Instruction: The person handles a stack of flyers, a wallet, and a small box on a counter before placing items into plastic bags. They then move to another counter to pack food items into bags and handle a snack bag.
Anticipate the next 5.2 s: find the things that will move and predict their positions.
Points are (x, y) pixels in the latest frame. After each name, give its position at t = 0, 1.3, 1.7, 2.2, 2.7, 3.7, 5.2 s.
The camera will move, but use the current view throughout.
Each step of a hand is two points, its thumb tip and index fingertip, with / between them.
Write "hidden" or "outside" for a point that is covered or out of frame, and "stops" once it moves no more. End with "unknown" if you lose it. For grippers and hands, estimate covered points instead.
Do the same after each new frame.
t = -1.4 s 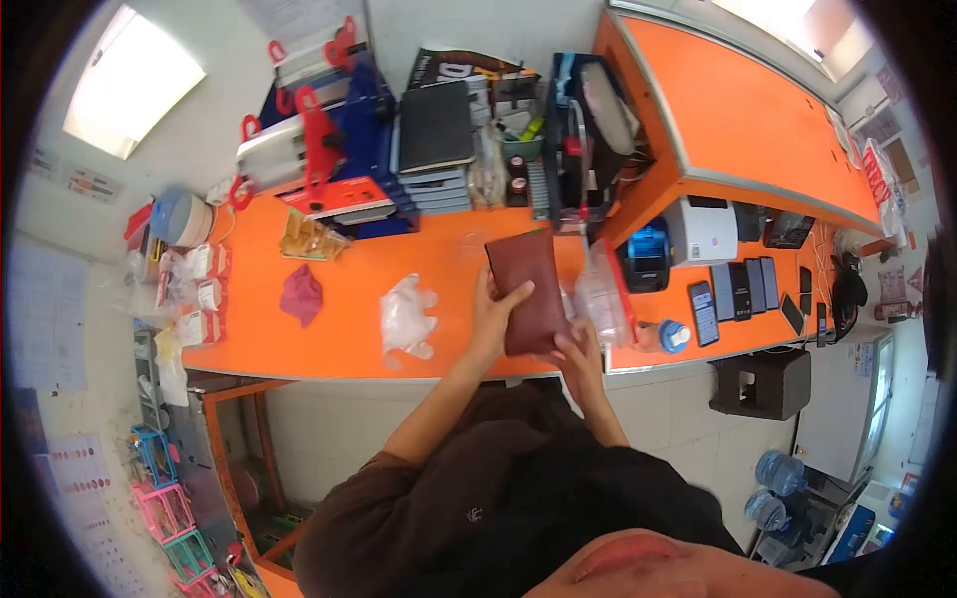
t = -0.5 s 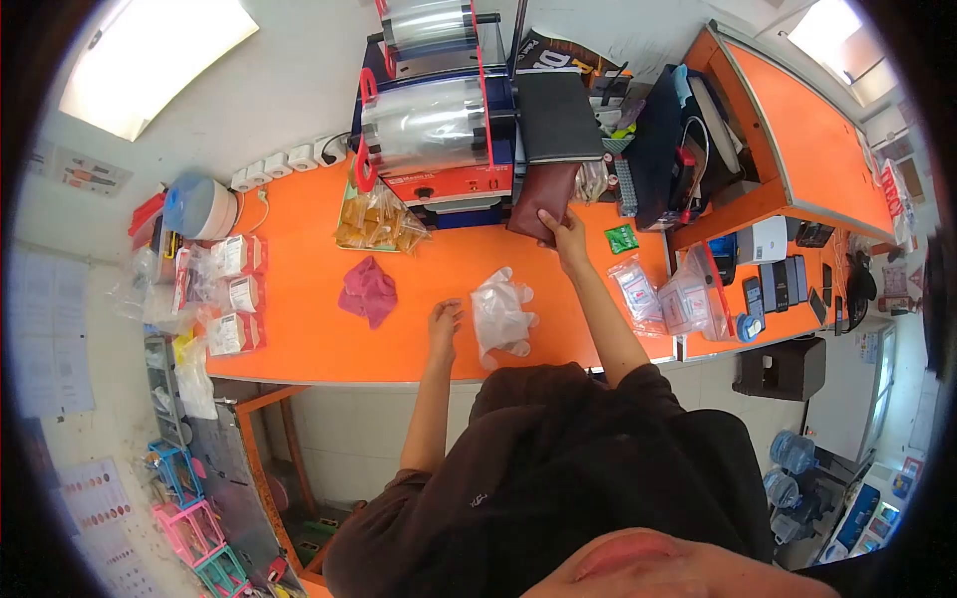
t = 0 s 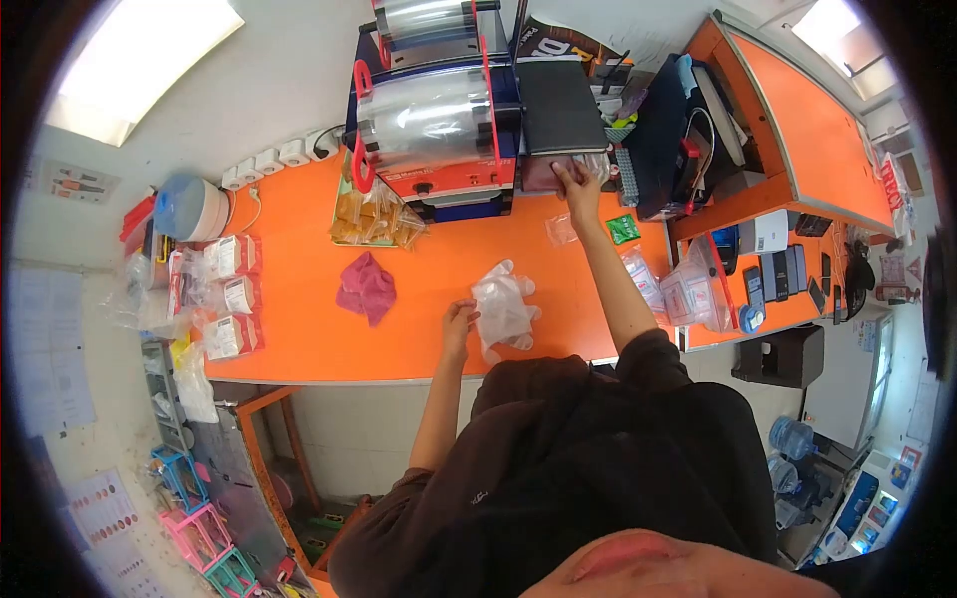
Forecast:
stack of small printed plastic bags: (643, 278) (643, 278) (643, 278) (643, 278) (634, 267) (789, 347) (682, 302)
left hand: (469, 305)/(473, 302) (468, 308)/(473, 305) (472, 302)/(477, 299) (466, 308)/(471, 306) (470, 303)/(473, 300) (726, 277)/(707, 268) (706, 280)/(701, 287)
right hand: (556, 166)/(562, 161) (566, 154)/(564, 151) (568, 156)/(568, 153) (568, 158)/(561, 155) (626, 272)/(649, 253) (792, 355)/(791, 337) (691, 294)/(693, 288)

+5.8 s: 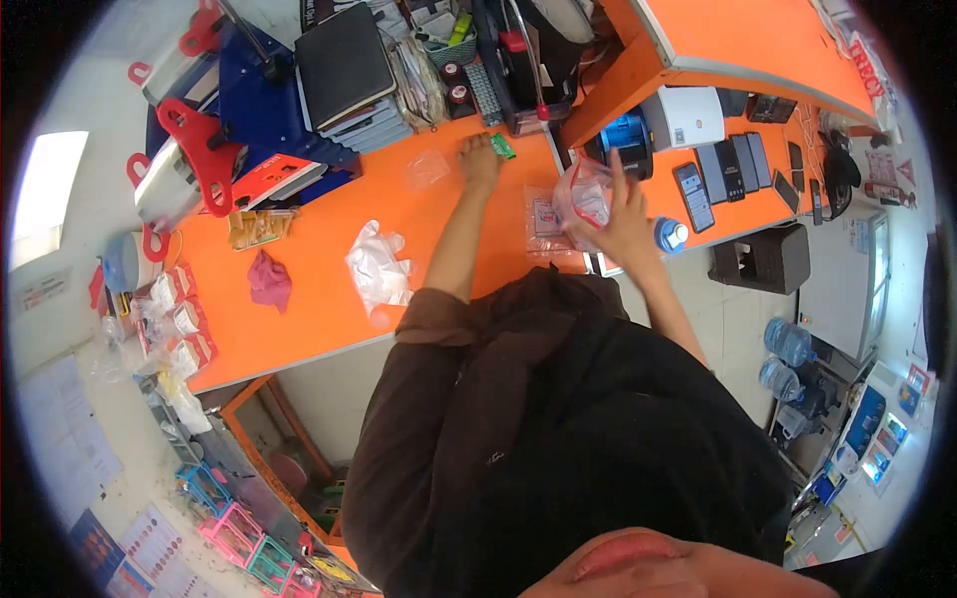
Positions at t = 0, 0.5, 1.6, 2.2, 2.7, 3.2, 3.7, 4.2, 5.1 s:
white plastic glove: (378, 269) (378, 269) (378, 269) (378, 269) (378, 269) (374, 281) (447, 288) (450, 305) (439, 98)
small green packet: (501, 147) (444, 174) (434, 168) (356, 278) (429, 310) (345, 333) (354, 267) (411, 259) hidden
large clear zip bag with red seal: (585, 196) (572, 203) (379, 146) (371, 154) stops
clear plastic bag with printed label: (547, 226) (547, 226) (547, 226) (544, 222) (426, 287) (340, 320) (341, 243) (379, 235) (369, 338)
left hand: (498, 155)/(485, 135) (442, 179)/(430, 165) (429, 174)/(429, 166) (349, 279)/(349, 270) (415, 297)/(413, 287) (331, 335)/(329, 322) (333, 269)/(331, 252) (380, 263)/(381, 241) (374, 346)/(367, 347)
right hand: (592, 211)/(617, 159) (602, 196)/(590, 186) (522, 182)/(510, 172) (545, 219)/(549, 184) (421, 296)/(415, 274) (371, 270)/(354, 250) (438, 288)/(426, 261) (432, 283)/(434, 261) (456, 69)/(474, 53)

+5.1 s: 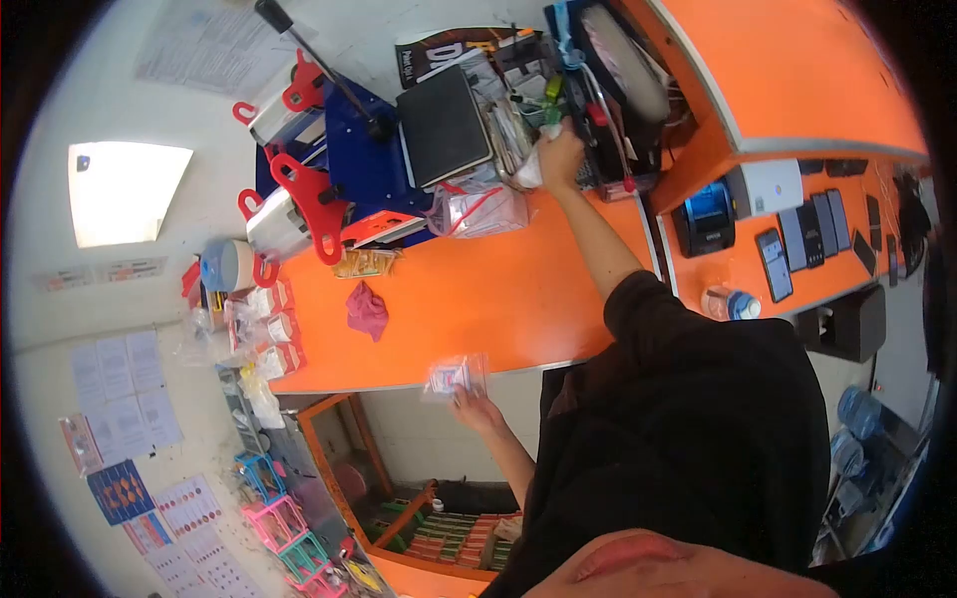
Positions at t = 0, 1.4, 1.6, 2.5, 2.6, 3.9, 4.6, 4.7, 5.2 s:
white plastic glove: (534, 164) outside outside outside outside outside (299, 500) (299, 495) (286, 481)
clear plastic bag with printed label: (455, 378) outside outside outside outside outside (333, 542) (315, 535) (265, 491)
left hand: (457, 388)/(451, 387) outside outside outside outside outside (337, 542)/(334, 540) (318, 536)/(318, 533) (265, 487)/(271, 493)
right hand: (549, 137)/(564, 120) outside outside outside outside (415, 594)/(408, 596) (299, 495)/(295, 488) (300, 491)/(296, 484) (290, 480)/(287, 472)

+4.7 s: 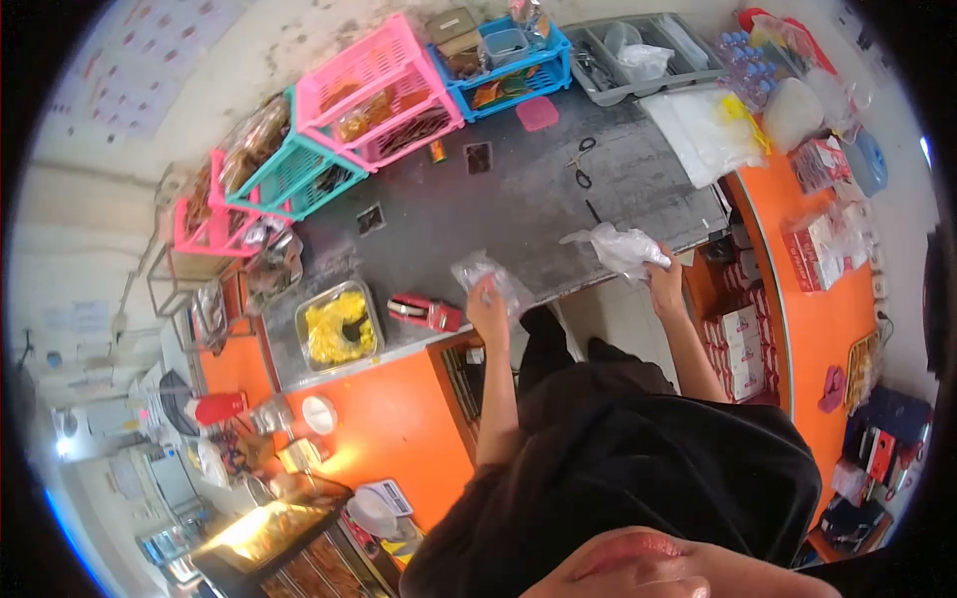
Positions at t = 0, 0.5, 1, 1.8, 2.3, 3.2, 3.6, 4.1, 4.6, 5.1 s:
white plastic glove: (625, 250) (627, 197) (540, 81) stops
clear plastic bag with printed label: (490, 280) (483, 79) (473, 150) (465, 257) (463, 251) (428, 248) (429, 235) (477, 212) (530, 190) (513, 182)
orange and green snack bag: (501, 90) (511, 77) (521, 109) (487, 210) (485, 209) (427, 209) (426, 202) (500, 195) (575, 237) (551, 173)
left hand: (491, 287)/(490, 278) (499, 82)/(478, 92) (490, 151)/(485, 153) (475, 255)/(473, 258) (474, 250)/(471, 253) (433, 242)/(438, 255) (436, 235)/(439, 247) (514, 205)/(510, 212) (543, 195)/(544, 206) (528, 192)/(523, 191)
right hand: (645, 264)/(648, 245) (648, 222)/(645, 202) (556, 99)/(543, 84) (521, 88)/(521, 85) (512, 98)/(515, 92) (480, 131)/(480, 126) (448, 196)/(440, 201) (508, 246)/(498, 242) (584, 264)/(576, 264) (552, 206)/(540, 200)

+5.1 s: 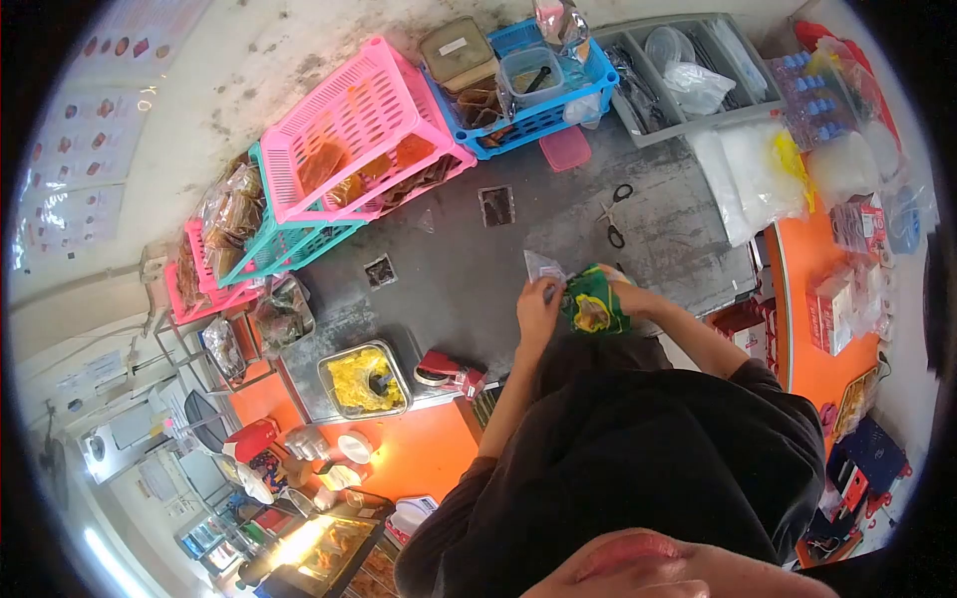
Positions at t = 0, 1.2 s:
clear plastic bag with printed label: (544, 272) (462, 312)
orange and green snack bag: (594, 302) (496, 334)
left hand: (561, 287)/(555, 283) (471, 320)/(470, 315)
right hand: (588, 316)/(574, 297) (483, 342)/(470, 297)

